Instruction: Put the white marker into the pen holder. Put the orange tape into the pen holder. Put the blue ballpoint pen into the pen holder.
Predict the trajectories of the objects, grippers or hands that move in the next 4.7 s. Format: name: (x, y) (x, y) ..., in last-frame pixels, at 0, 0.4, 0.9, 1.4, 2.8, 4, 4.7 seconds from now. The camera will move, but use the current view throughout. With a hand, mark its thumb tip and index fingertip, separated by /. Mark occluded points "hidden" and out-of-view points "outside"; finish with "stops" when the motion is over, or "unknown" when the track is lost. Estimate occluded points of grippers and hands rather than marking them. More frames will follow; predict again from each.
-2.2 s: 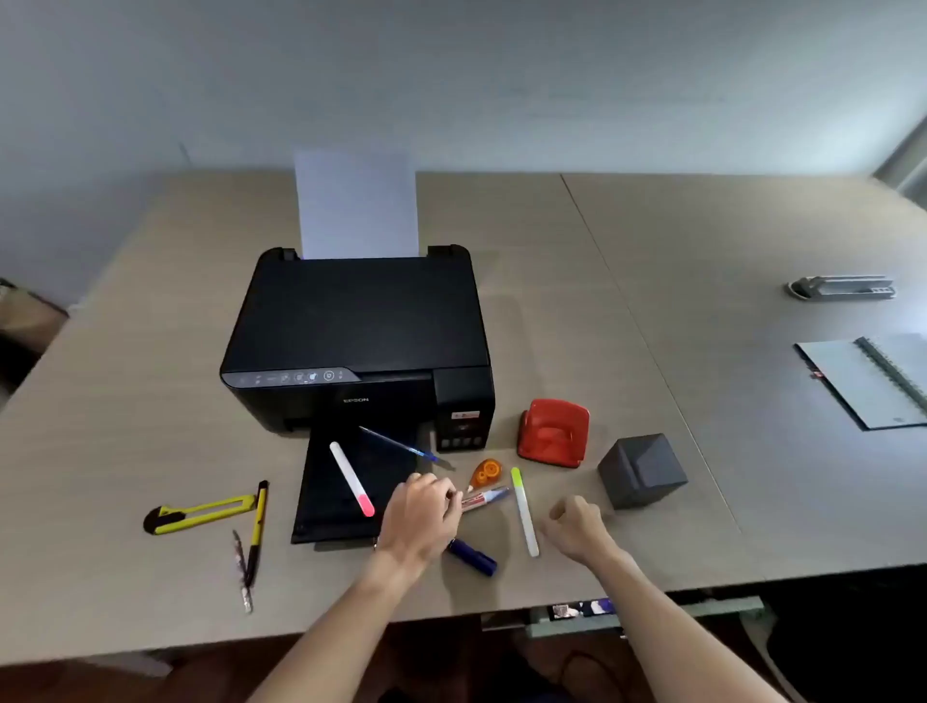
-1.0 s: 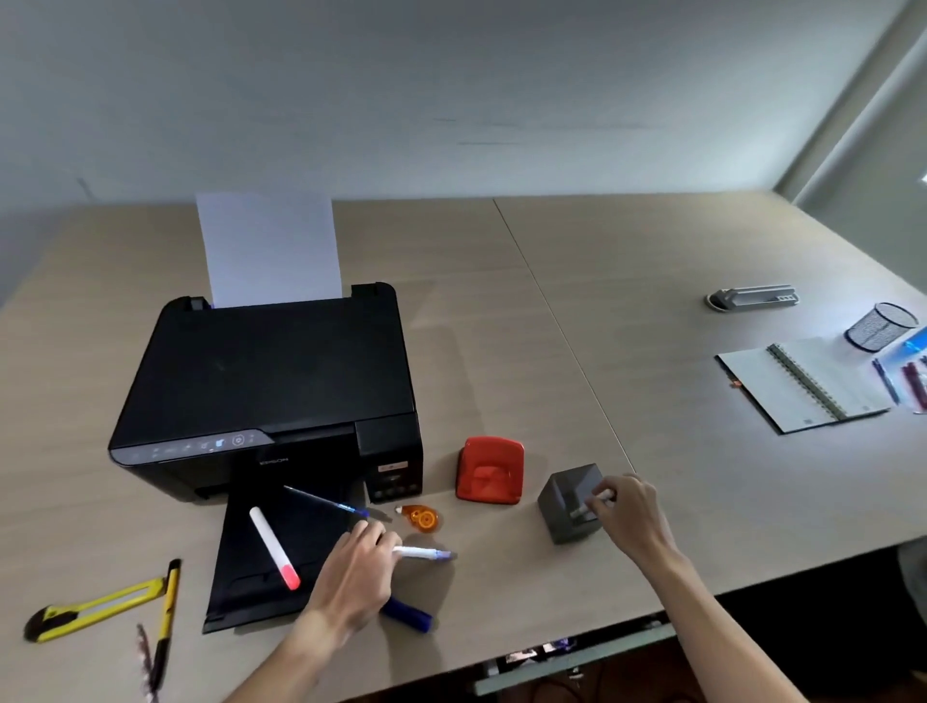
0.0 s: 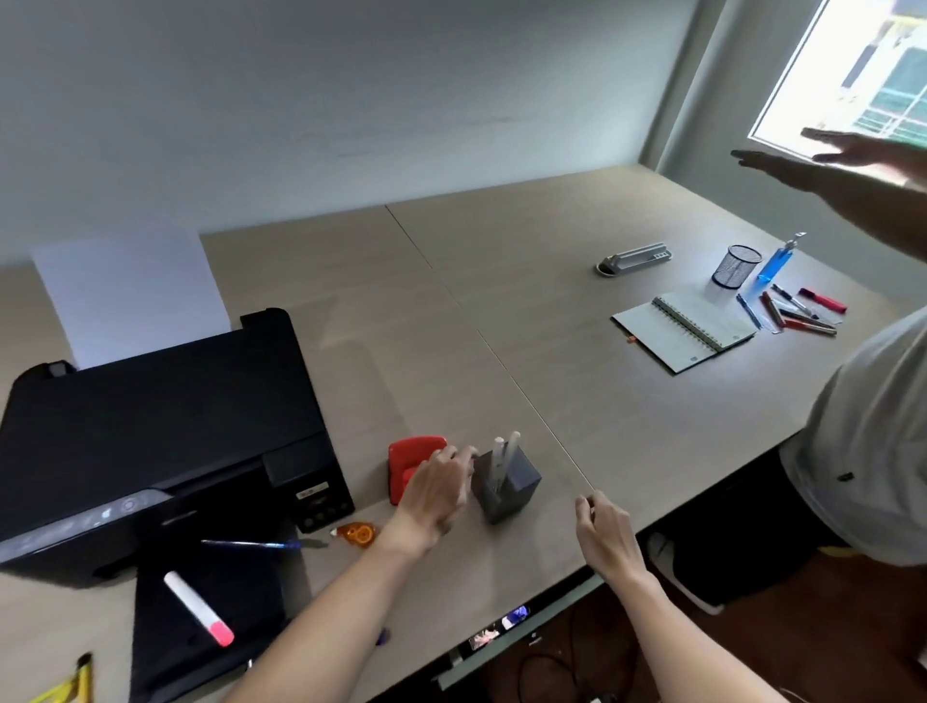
orange correction tape: (358, 533) (358, 533) (355, 534) (451, 471) (514, 487) stops
thick dark blue marker: (382, 635) (382, 635) (373, 647) (389, 600) (492, 468) (484, 456) (484, 456)
thin blue pen: (262, 545) (262, 545) (262, 545) (262, 545) (262, 545) (246, 543) (445, 467)
blue and white ballpoint pen: (235, 694) (235, 694) (235, 694) (235, 694) hidden (250, 701) (353, 606)
left hand: (465, 464)/(474, 452) (340, 616)/(346, 601) outside/(334, 668) (338, 670)/(358, 629) (474, 478)/(483, 466) outside (353, 639)/(338, 654)
right hand: (581, 499)/(580, 520) (502, 553)/(504, 560) (362, 546)/(362, 514) (448, 484)/(451, 459) (509, 533)/(512, 540) (272, 549)/(283, 556) (480, 452)/(469, 454)

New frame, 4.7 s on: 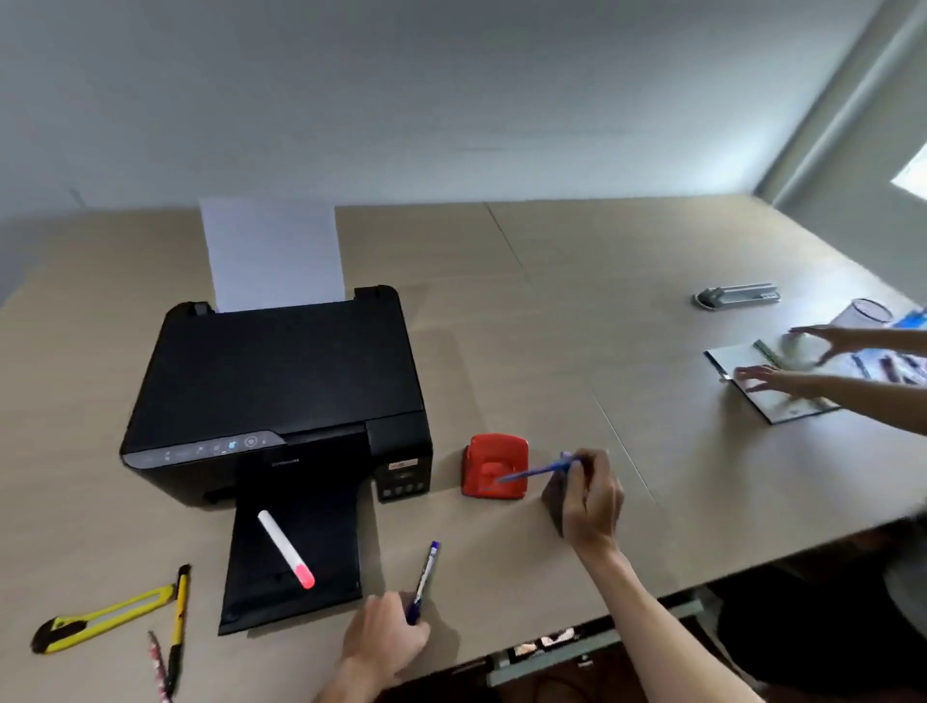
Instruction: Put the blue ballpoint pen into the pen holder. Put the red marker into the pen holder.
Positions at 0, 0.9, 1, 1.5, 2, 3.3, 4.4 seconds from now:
thin blue pen: (539, 470) (600, 476) stops
blue and white ballpoint pen: (424, 581) (565, 472) (568, 480) (570, 467) stops
white marker with red cap: (287, 549) (287, 549) (287, 549) (287, 549) (293, 546) (437, 491) (625, 498)
pink patterned pencil: (159, 668) (159, 668) (159, 668) (159, 668) (159, 668) (212, 619) (573, 477)
left hand: (424, 612)/(412, 623) (546, 464)/(551, 468) (562, 463)/(568, 466) (547, 478)/(556, 473) (284, 546)/(299, 548) (224, 629)/(237, 647) (571, 473)/(576, 476)
right hand: (580, 463)/(569, 463) (644, 533)/(641, 515) (649, 549)/(640, 536) (592, 557)/(586, 562) (403, 542)/(401, 543) (462, 489)/(455, 493) (666, 546)/(658, 497)

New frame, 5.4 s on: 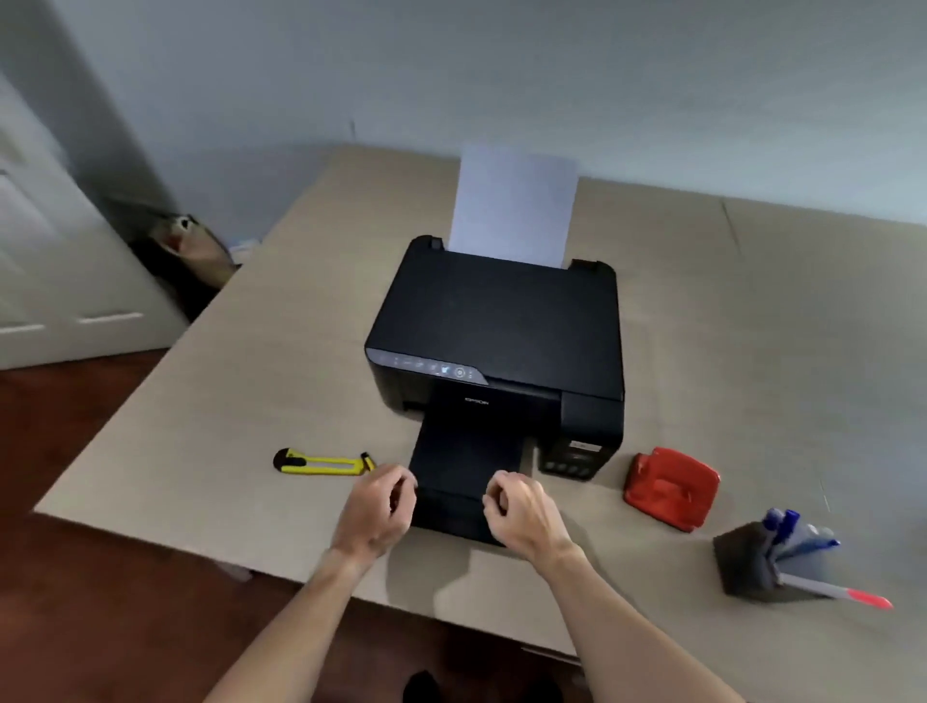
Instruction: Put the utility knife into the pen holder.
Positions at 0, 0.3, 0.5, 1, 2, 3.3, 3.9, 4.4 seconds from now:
yellow and black pen: (369, 464) (371, 477) (366, 475) (405, 443) (880, 597) outside stops
yellow utility knife: (319, 462) (329, 469) (331, 472) (347, 455) (737, 519) (923, 566) outside outside
dark gray pen holder: (766, 564) (766, 564) (766, 564) (766, 564) (766, 564) (778, 589) (774, 528) (761, 489)
red hole punch: (672, 488) (672, 488) (672, 488) (672, 488) (672, 488) (672, 488) (673, 486) (661, 466)
left hand: (407, 479)/(412, 494) (310, 492)/(306, 468) (305, 491)/(314, 459) (302, 497)/(318, 464) (722, 522)/(735, 515) (800, 549)/(820, 519) (677, 470)/(683, 443) (630, 450)/(671, 435)
right hand: (487, 496)/(494, 502) (370, 488)/(400, 478) (389, 490)/(396, 481) (437, 460)/(429, 453) (844, 604)/(848, 604) (756, 584)/(809, 584) (772, 538)/(821, 538) (761, 495)/(810, 489)

